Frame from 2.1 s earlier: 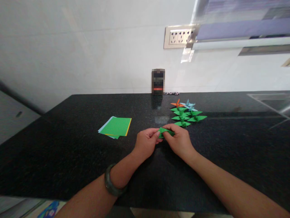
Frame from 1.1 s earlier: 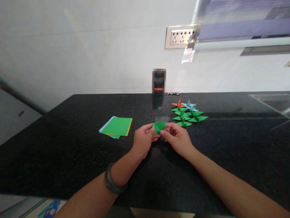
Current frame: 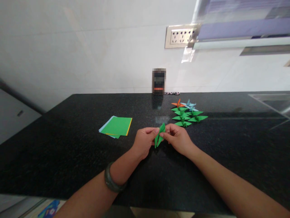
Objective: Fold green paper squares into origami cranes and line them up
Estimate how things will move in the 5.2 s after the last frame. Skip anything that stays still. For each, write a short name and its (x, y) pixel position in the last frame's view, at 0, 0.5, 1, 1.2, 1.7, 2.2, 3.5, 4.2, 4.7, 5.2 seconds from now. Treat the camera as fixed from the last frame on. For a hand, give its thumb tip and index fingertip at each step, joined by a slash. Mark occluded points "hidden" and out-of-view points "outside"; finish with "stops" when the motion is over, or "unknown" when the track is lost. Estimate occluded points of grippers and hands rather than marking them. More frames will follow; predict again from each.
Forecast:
right hand: (161, 133)/(166, 136) (157, 136)/(162, 137) (157, 131)/(162, 135) (158, 130)/(162, 135) (160, 130)/(161, 130) (165, 125)/(165, 135) (161, 132)/(157, 126) (162, 131)/(161, 128) (162, 131)/(161, 129) (160, 132)/(161, 131)

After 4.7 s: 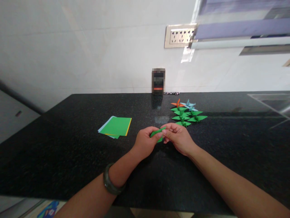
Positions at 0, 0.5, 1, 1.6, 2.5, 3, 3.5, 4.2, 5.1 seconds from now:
partly folded green origami paper: (159, 134) (158, 133) (159, 134) (160, 133) (162, 131) (162, 134) (159, 132) (159, 144) (157, 138)
left hand: (163, 133)/(163, 135) (160, 132)/(160, 132) (160, 133)/(158, 129) (160, 133)/(157, 127) (162, 132)/(164, 136) (162, 131)/(163, 137) (160, 130)/(161, 134) (160, 131)/(157, 135) (154, 127)/(152, 132)
right hand: (161, 131)/(161, 129) (160, 132)/(161, 131) (162, 129)/(164, 135) (166, 123)/(168, 130) (162, 129)/(164, 130) (162, 128)/(163, 133) (160, 130)/(162, 129) (158, 136)/(160, 140) (154, 134)/(160, 138)

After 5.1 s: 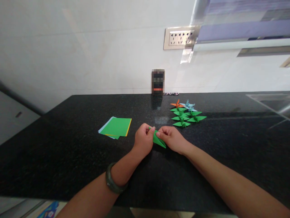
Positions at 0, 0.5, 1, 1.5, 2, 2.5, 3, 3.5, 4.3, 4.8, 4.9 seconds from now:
partly folded green origami paper: (157, 138) (158, 134) (161, 134) (162, 138) stops
left hand: (154, 127)/(152, 133) (155, 127)/(153, 133) (156, 134)/(153, 134) (159, 140)/(161, 143) (158, 142)/(160, 143) (160, 145)/(160, 143) (159, 142)/(159, 143) (157, 139)/(158, 143) (158, 149)/(158, 149) (159, 146)/(159, 146) (159, 147)/(159, 145)
right hand: (155, 134)/(160, 139) (155, 140)/(160, 140) (164, 135)/(163, 135) (163, 139)/(162, 137) (165, 135)/(167, 137) (164, 142)/(161, 144) (164, 140)/(163, 143) (163, 140)/(164, 142) (169, 146)/(160, 145) (168, 146)/(169, 147) (165, 142)/(168, 144)

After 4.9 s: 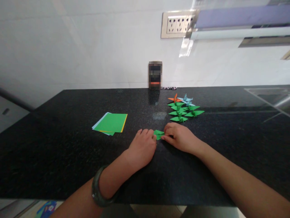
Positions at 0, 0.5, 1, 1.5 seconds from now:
left hand: (156, 142)/(155, 140) (150, 140)/(156, 136) (158, 144)/(155, 144) (150, 138)/(154, 137)
right hand: (162, 137)/(165, 139) (160, 146)/(164, 152) (161, 142)/(164, 143) (157, 141)/(155, 142)

